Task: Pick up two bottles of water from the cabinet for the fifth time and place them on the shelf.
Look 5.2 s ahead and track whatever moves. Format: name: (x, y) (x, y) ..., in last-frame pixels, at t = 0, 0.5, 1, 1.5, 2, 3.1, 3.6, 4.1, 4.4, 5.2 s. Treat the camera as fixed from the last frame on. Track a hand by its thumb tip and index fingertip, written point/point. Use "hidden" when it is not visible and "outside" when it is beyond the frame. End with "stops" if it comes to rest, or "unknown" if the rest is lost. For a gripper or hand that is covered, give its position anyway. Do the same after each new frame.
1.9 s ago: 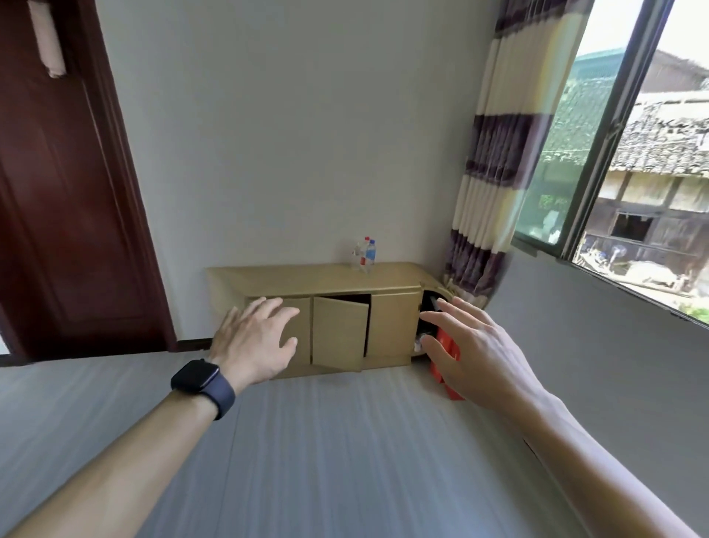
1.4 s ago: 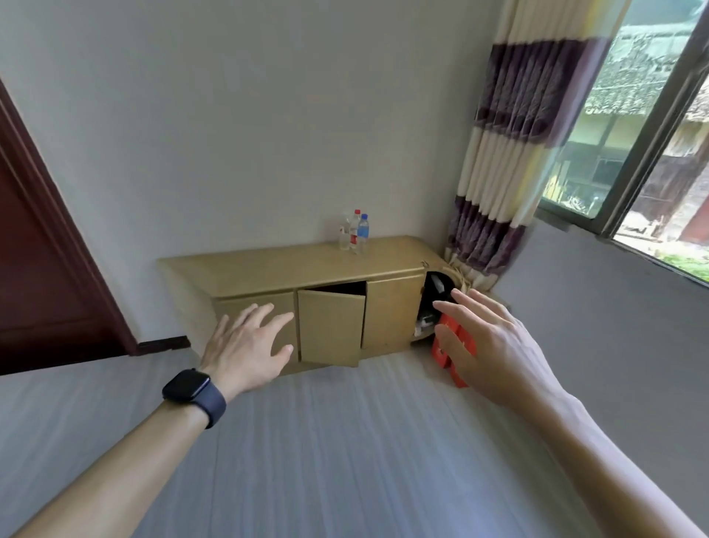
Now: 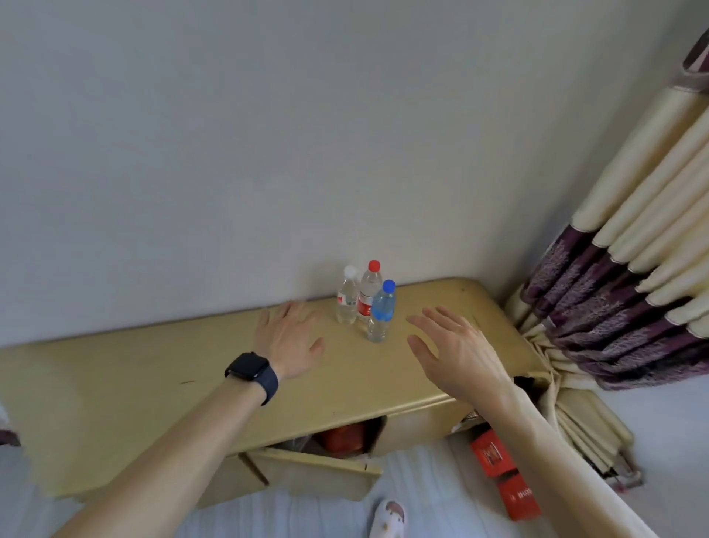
white-capped water bottle: (348, 296) (348, 296) (350, 303) (303, 321) (284, 340) outside hidden hidden hidden hidden
red-capped water bottle: (369, 293) (369, 293) (367, 295) (336, 312) (320, 342) outside hidden hidden hidden hidden
left hand: (323, 334)/(320, 306) (348, 270)/(341, 252) (356, 271)/(351, 265) (304, 288)/(303, 284) (283, 314)/(284, 308) outside unknown
right hand: (413, 337)/(411, 314) (375, 251)/(371, 247) (366, 266)/(373, 267) (336, 288)/(334, 289) (306, 320)/(313, 312) outside unknown

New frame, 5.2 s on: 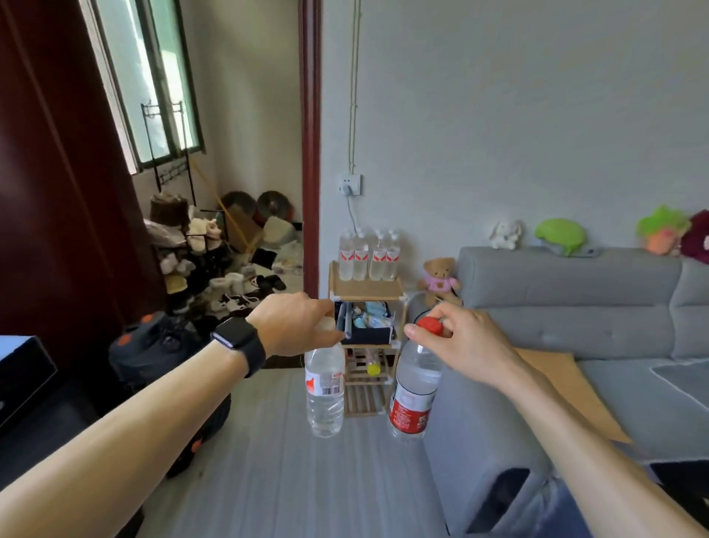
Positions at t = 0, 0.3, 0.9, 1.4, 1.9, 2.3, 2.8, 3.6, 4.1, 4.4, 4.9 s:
white-capped water bottle: (325, 384) (339, 303) (360, 261) (352, 261) (349, 256) (348, 254) (350, 254) (349, 266) stops
red-capped water bottle: (417, 380) (402, 300) (406, 260) (380, 258) (361, 253) (361, 252) (363, 254) (365, 266) (364, 274) stops
left hand: (345, 327)/(326, 316) (357, 265)/(345, 258) (365, 236)/(358, 234) (352, 244)/(352, 240) (352, 240)/(350, 238) (356, 238)/(347, 236) (355, 241)/(354, 238) (354, 265)/(345, 261) (353, 269)/(344, 262) stops
right hand: (406, 326)/(431, 333) (398, 261)/(415, 267) (398, 239)/(408, 240) (375, 236)/(385, 242) (358, 236)/(366, 240) (359, 239)/(362, 238) (361, 242)/(369, 241) (359, 265)/(365, 259) (359, 276)/(363, 271) stops

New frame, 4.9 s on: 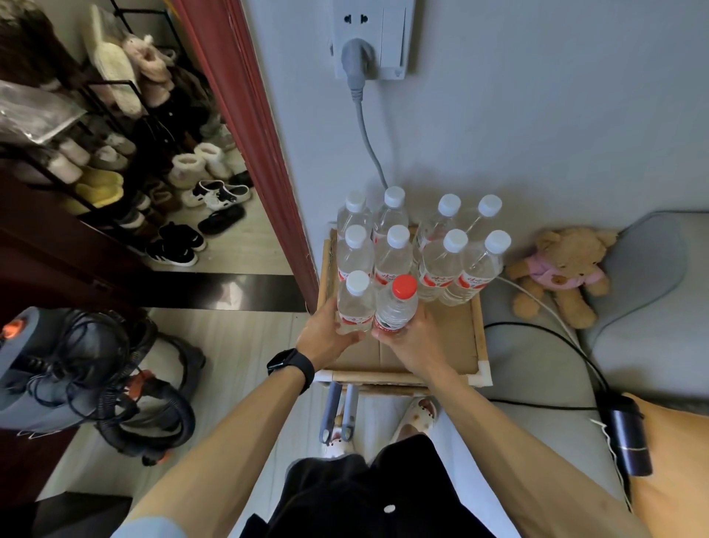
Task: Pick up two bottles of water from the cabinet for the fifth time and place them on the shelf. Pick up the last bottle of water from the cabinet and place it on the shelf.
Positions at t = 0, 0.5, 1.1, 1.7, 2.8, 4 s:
left hand: (365, 331)/(346, 290) (366, 326)/(353, 299) (362, 326)/(351, 306) (347, 432)/(318, 412) unknown
right hand: (369, 335)/(388, 303) (375, 332)/(384, 302) (374, 329)/(384, 301) (419, 374)/(414, 346) unknown

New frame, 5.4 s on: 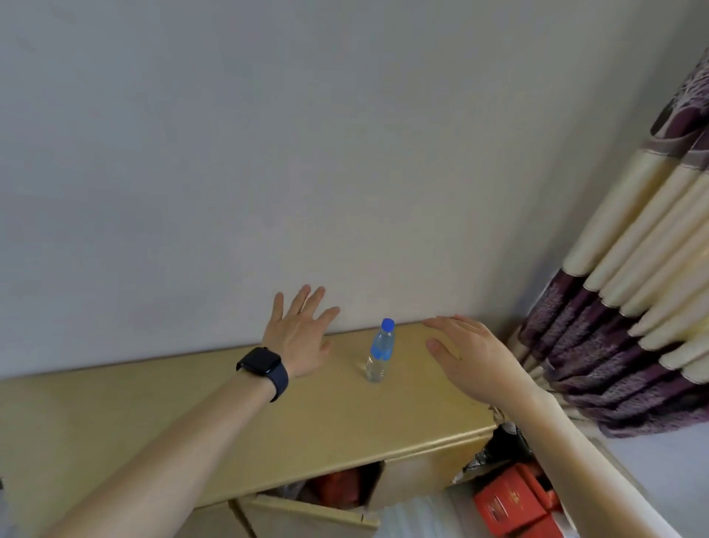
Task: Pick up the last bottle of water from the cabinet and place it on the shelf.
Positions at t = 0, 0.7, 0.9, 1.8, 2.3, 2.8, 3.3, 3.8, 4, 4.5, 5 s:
blue-capped water bottle: (380, 351) (376, 350) (377, 349) (450, 469) hidden hidden hidden hidden hidden hidden hidden
left hand: (332, 337)/(337, 301) (327, 261)/(342, 233) (328, 262)/(342, 237) (349, 371)/(359, 357) outside unknown
right hand: (431, 340)/(425, 321) (378, 328)/(379, 326) (381, 324)/(383, 322) (480, 451)/(486, 473) unknown

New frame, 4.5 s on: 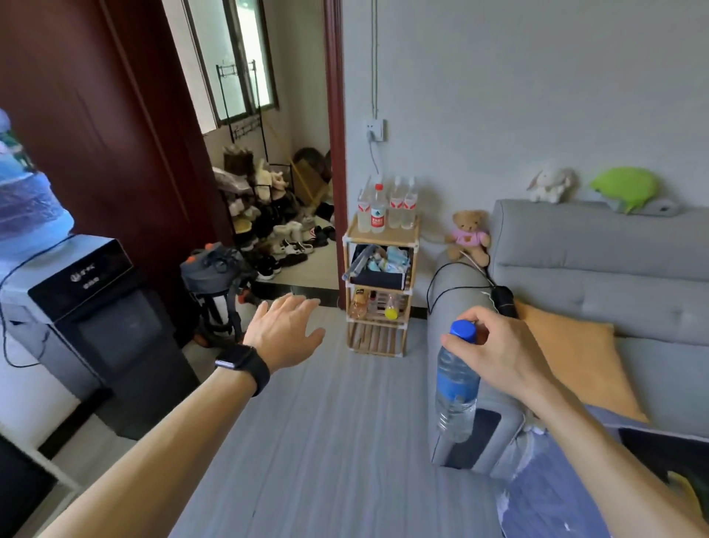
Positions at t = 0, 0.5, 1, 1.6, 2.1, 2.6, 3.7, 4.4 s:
blue-capped water bottle: (456, 383) (407, 230) (408, 193) (394, 190) (393, 191) (396, 201) stops
left hand: (324, 327)/(317, 296) (342, 215)/(340, 203) (366, 180)/(364, 173) (382, 176)/(381, 171) stops
right hand: (442, 340)/(459, 337) (402, 211)/(414, 210) (403, 183)/(413, 183) (394, 182)/(401, 185) (404, 180)/(400, 188) (388, 208)/(398, 195) (387, 211)/(401, 205) (387, 210)/(397, 203)

